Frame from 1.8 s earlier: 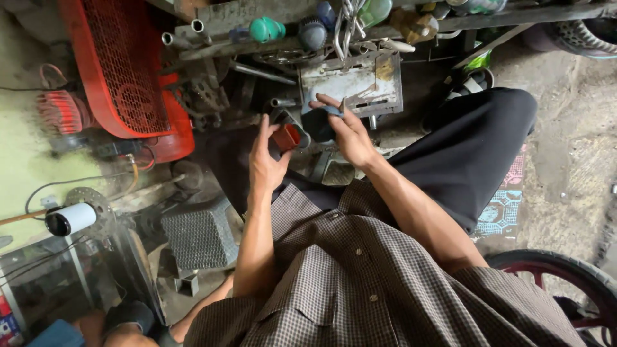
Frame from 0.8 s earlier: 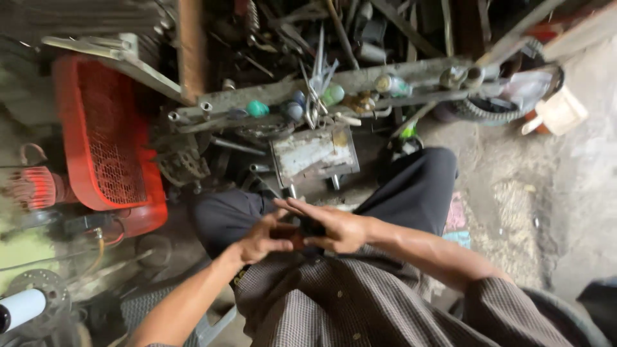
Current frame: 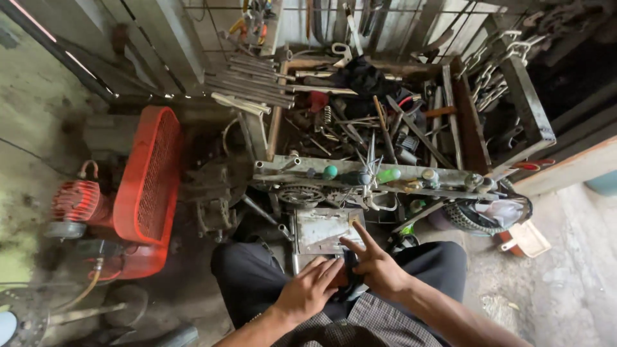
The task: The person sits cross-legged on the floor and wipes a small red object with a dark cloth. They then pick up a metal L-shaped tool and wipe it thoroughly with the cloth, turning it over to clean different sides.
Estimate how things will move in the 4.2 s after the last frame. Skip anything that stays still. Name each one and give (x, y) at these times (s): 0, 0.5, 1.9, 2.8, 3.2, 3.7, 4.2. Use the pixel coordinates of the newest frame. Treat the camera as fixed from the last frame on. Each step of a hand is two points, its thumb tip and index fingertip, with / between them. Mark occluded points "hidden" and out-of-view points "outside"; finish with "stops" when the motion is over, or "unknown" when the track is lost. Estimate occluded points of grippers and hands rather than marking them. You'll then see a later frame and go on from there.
small red plastic holder: (316, 272) (325, 257) (318, 249) (323, 255) (327, 268) (320, 278) (311, 276)
dark blue cloth: (352, 270) (353, 263) (336, 260) (340, 271) (342, 262) (322, 261) (320, 272)
left hand: (335, 291)/(340, 259) (330, 272)/(313, 233) (317, 253)/(321, 242) (325, 269)/(312, 233) (331, 280)/(317, 242) (318, 297)/(313, 247) (308, 286)/(308, 254)
right hand: (359, 274)/(353, 223) (372, 269)/(379, 218) (341, 259)/(354, 231) (351, 276)/(361, 239) (350, 280)/(346, 239) (333, 282)/(338, 239) (334, 272)/(330, 248)

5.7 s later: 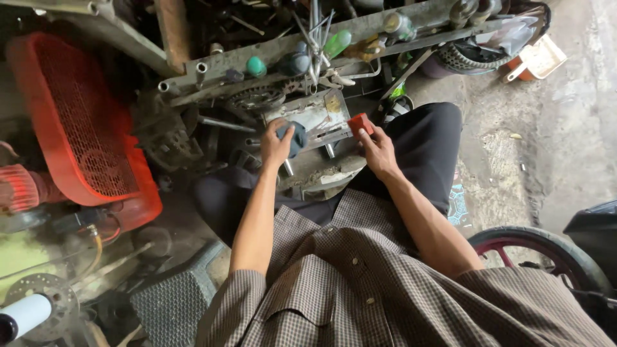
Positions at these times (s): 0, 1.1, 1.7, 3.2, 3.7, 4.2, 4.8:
small red plastic holder: (361, 125) (339, 115) (339, 116) (335, 154) (331, 155) stops
grey plastic holder insert: hidden hidden hidden (316, 175) (301, 161) (308, 156) (313, 167)
left hand: (293, 127)/(284, 119) outside outside (320, 191)/(301, 158) (302, 169)/(288, 160) (303, 165)/(297, 149) (298, 177)/(302, 167)
right hand: (361, 132)/(360, 124) (344, 119)/(339, 105) (344, 120)/(338, 106) (346, 149)/(330, 142) (341, 151)/(332, 142) (338, 149)/(330, 139) (335, 150)/(326, 141)

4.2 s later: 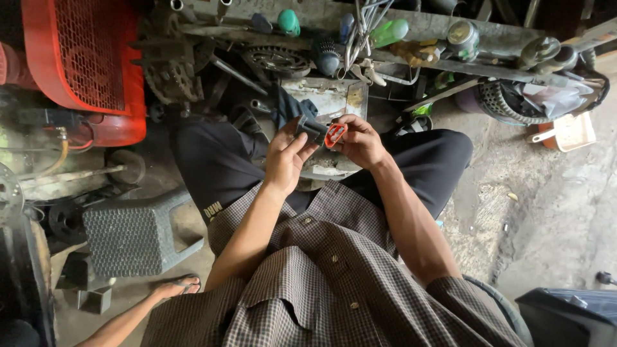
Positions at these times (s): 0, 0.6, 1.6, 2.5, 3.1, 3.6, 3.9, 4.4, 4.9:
small red plastic holder: (335, 136) (332, 135) (330, 135) (323, 138) (321, 137) (325, 132) (318, 138) (313, 145) (312, 139)
grey plastic holder insert: (312, 129) (312, 142) (311, 138) (314, 136) (312, 136) (319, 138) (320, 143) stops
left hand: (303, 136)/(304, 117) (293, 145)/(301, 137) (311, 146)/(307, 122) (308, 140)/(318, 131) (304, 139)/(311, 126) (327, 156)/(311, 122) (317, 156)/(307, 120) (310, 160)/(305, 129) (310, 155)/(306, 126)
right hand: (345, 135)/(341, 122) (342, 135)/(337, 122) (336, 138)/(333, 125) (329, 139)/(323, 122) (328, 138)/(323, 119) (328, 149)/(326, 117) (324, 159)/(323, 121) (317, 163)/(320, 129) (316, 162)/(317, 129)

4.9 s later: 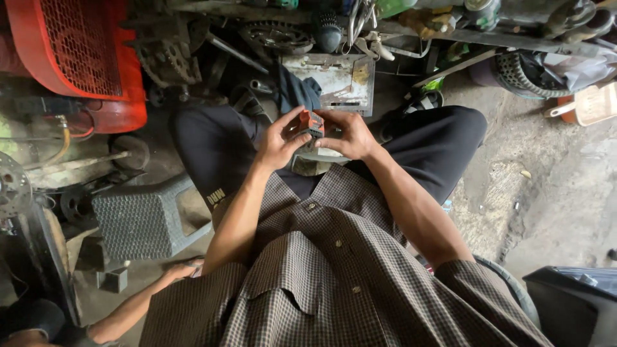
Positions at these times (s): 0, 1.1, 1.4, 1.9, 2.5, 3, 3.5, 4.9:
small red plastic holder: (311, 122) (312, 118) (309, 116) (308, 116) (321, 131) (401, 115) outside outside
grey plastic holder insert: (315, 127) (318, 122) (315, 121) (314, 124) (318, 124) (397, 103) hidden hidden
left hand: (309, 139)/(304, 109) (314, 129)/(303, 102) (311, 129)/(302, 103) (311, 125)/(305, 102) (313, 119)/(322, 124) (310, 116)/(320, 123) (316, 124)/(320, 125) (312, 118)/(313, 112)
right hand: (316, 146)/(315, 111) (320, 137)/(316, 107) (319, 136)/(313, 107) (316, 141)/(313, 107) (315, 150)/(324, 114) (385, 129)/(416, 89) outside (322, 123)/(321, 99)

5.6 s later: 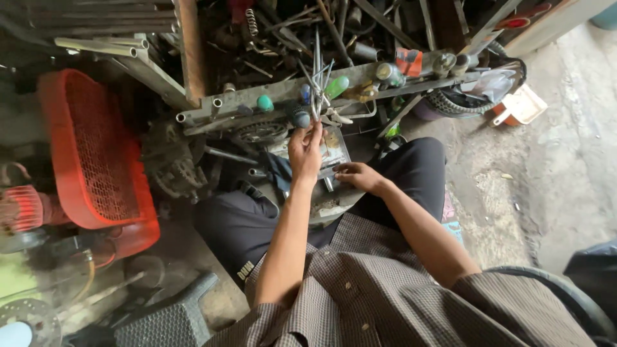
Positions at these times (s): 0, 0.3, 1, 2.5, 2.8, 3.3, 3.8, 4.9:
dark blue cloth: (280, 171) (280, 171) (280, 171) (280, 171) (280, 171) (280, 171) (277, 172) (321, 187)
metal L-shaped hex key: (315, 104) (315, 105) (317, 92) (338, 201) (326, 221) (275, 217) (255, 205) (259, 202)
left hand: (319, 127)/(320, 123) (320, 125)/(329, 126) (323, 123)/(333, 124) (372, 247)/(371, 242) (341, 249)/(343, 244) (289, 226)/(284, 211) (251, 201)/(256, 197) (264, 199)/(266, 195)
right hand: (336, 177)/(335, 172) (333, 179)/(329, 172) (338, 180)/(332, 170) (324, 126)/(323, 121) (319, 204)/(312, 172) (292, 230)/(285, 224) (291, 177)/(294, 173) (348, 174)/(347, 174)

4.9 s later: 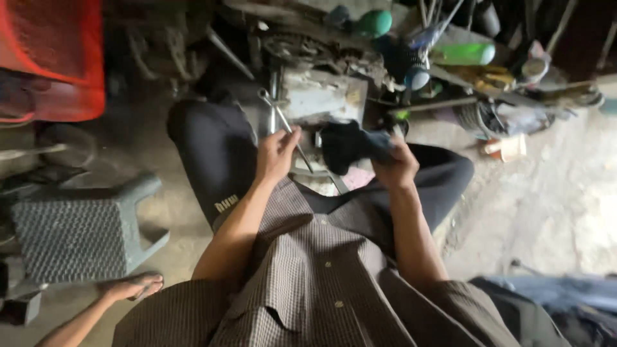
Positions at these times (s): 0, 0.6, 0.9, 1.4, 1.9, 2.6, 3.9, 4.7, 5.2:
dark blue cloth: (352, 145) (382, 155) (363, 175) (353, 187) (404, 176) (345, 187) (340, 174) (334, 168) (337, 184)
metal L-shaped hex key: (287, 128) (333, 160) (338, 163) (342, 166) (339, 169) (336, 167) (328, 168) (327, 171) (329, 173)
left hand: (296, 128)/(298, 124) (329, 166)/(327, 159) (327, 175)/(324, 171) (331, 168)/(334, 162) (329, 176)/(326, 172) (331, 170)/(330, 163) (318, 180)/(318, 175) (323, 165)/(324, 179) (326, 167)/(323, 177)
right hand: (394, 147)/(393, 146) (394, 186)/(393, 184) (358, 173)/(360, 163) (366, 159)/(347, 172) (358, 164)/(361, 162) (351, 172)/(347, 183) (345, 174)/(346, 169) (337, 170)/(338, 168) (341, 170)/(331, 175)

